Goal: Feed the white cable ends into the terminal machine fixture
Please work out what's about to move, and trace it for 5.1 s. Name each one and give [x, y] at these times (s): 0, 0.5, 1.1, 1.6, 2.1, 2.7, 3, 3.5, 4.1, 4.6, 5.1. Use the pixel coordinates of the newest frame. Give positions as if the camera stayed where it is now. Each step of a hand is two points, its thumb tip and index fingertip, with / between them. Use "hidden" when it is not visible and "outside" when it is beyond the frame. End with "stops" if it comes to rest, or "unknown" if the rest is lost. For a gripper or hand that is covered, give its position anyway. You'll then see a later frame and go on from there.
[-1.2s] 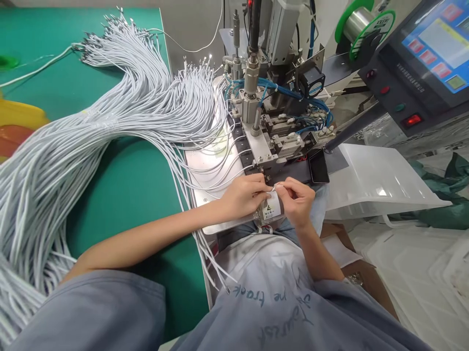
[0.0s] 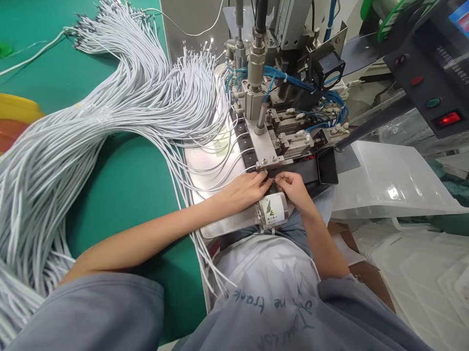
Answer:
white cable: [267, 181] [264, 183] [247, 181] [234, 140] stops
white cable: hidden hidden [226, 241] [224, 242] [283, 205] [281, 203] [280, 203] [279, 205] [274, 193] [267, 182] [268, 180]
left hand: [261, 186]/[268, 181] [257, 187]/[261, 185] [241, 179]/[246, 177] [258, 189]/[258, 191] [282, 209]/[286, 210] [279, 209]/[284, 212] [279, 208]/[284, 212] [282, 211]/[281, 214] [272, 197]/[271, 198] [260, 186]/[267, 182] [257, 187]/[267, 182]
right hand: [275, 178]/[276, 183] [272, 176]/[277, 183] [233, 243]/[231, 248] [228, 252]/[228, 256] [294, 208]/[295, 206] [285, 204]/[281, 206] [284, 204]/[281, 208] [283, 200]/[277, 202] [281, 186]/[276, 193] [275, 177]/[276, 184] [273, 176]/[277, 183]

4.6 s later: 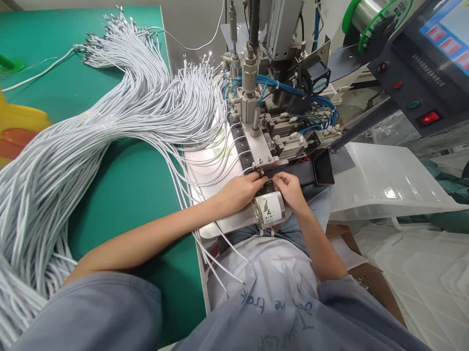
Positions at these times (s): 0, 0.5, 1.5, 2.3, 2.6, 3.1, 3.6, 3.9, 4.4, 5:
white cable: [265, 182] [265, 181] [239, 157] stops
white cable: [234, 248] [234, 248] [233, 248] [276, 201] [275, 202] [271, 196] [265, 183] [266, 181] [266, 181] [262, 183]
left hand: [257, 186]/[264, 182] [254, 187]/[264, 182] [276, 225]/[286, 225] [277, 205]/[280, 209] [276, 205]/[277, 210] [270, 198]/[270, 202] [257, 187]/[255, 189] [258, 187]/[262, 184] [259, 185]/[263, 183] [247, 190]/[246, 194]
right hand: [272, 177]/[273, 184] [269, 176]/[274, 183] [241, 250]/[238, 253] [281, 201]/[277, 201] [279, 199]/[274, 202] [278, 190]/[275, 200] [274, 178]/[272, 181] [272, 176]/[272, 181] stops

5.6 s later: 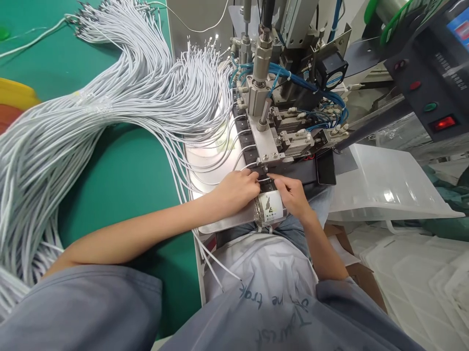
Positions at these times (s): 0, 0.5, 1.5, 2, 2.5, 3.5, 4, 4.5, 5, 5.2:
white cable: [262, 180] [254, 167] [241, 151] stops
white cable: [226, 269] [226, 269] [273, 216] [285, 204] [283, 203] [274, 197] [269, 178] [271, 175] stops
left hand: [251, 189]/[249, 191] [242, 177]/[247, 172] [284, 223]/[290, 202] [283, 206]/[286, 208] [278, 204]/[287, 205] [271, 195]/[271, 198] [257, 182]/[262, 181] [260, 183]/[270, 178] stops
right hand: [277, 180]/[267, 180] [239, 238]/[236, 242] [262, 224]/[262, 226] [288, 203]/[281, 198] [286, 201]/[279, 199] [281, 190]/[275, 198] [279, 175]/[276, 180] [276, 175]/[276, 181] stops

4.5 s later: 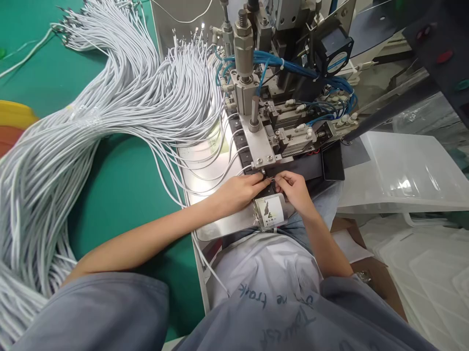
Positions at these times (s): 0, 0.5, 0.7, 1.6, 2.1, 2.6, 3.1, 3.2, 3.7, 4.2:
white cable: [267, 180] [268, 180] [267, 179] [246, 178] [226, 143] [226, 143] [226, 143] [226, 143] [226, 143] hidden
white cable: hidden hidden hidden [207, 268] [209, 252] [268, 189] [267, 185] [267, 185] [264, 183] [268, 182]
left hand: [257, 187]/[269, 180] [257, 187]/[267, 180] [256, 187]/[268, 179] [239, 179]/[243, 181] [257, 196]/[256, 197] [265, 190]/[271, 189] [262, 186]/[266, 189] stops
right hand: [274, 177]/[275, 183] [274, 175]/[277, 184] [272, 175]/[276, 184] [208, 271]/[216, 279] [214, 258]/[214, 266] [271, 189]/[273, 185] [270, 185]/[266, 185] [270, 186]/[266, 188] [268, 182]/[265, 190] [278, 178]/[272, 182]

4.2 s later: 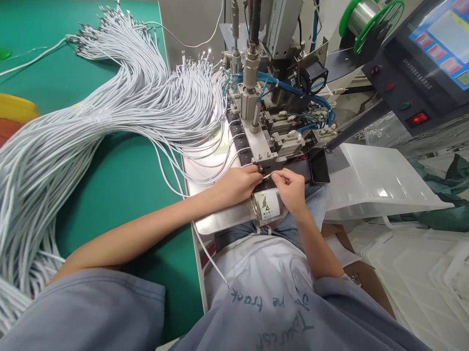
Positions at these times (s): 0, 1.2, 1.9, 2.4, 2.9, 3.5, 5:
white cable: [266, 176] [265, 178] [256, 175] [238, 152] stops
white cable: [221, 274] [221, 274] [221, 274] [248, 240] [280, 196] [275, 193] [265, 179]
left hand: [260, 180]/[261, 184] [260, 181]/[261, 180] [243, 182]/[244, 185] [279, 213]/[275, 214] [280, 201]/[282, 203] [274, 198]/[278, 202] [252, 183]/[259, 179]
right hand: [274, 174]/[269, 178] [270, 174]/[270, 178] [285, 189]/[283, 199] [244, 241]/[240, 245] [283, 196]/[282, 194] [279, 191]/[274, 192] [275, 175]/[272, 178]

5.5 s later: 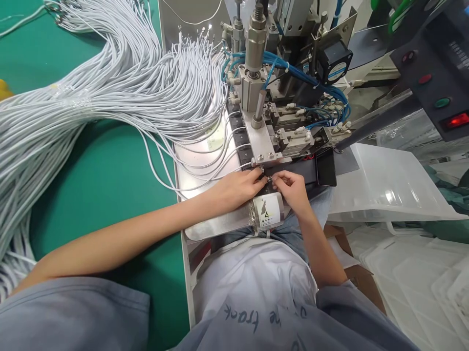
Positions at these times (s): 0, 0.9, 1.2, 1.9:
white cable: [266, 178] [260, 181] [260, 181] [239, 155]
left hand: [254, 186]/[261, 182] [244, 187]/[243, 193] [242, 187]/[242, 193] [230, 163]/[232, 164]
right hand: [271, 176]/[271, 180] [270, 175]/[274, 184] [275, 172]/[277, 181] [262, 205]/[259, 212]

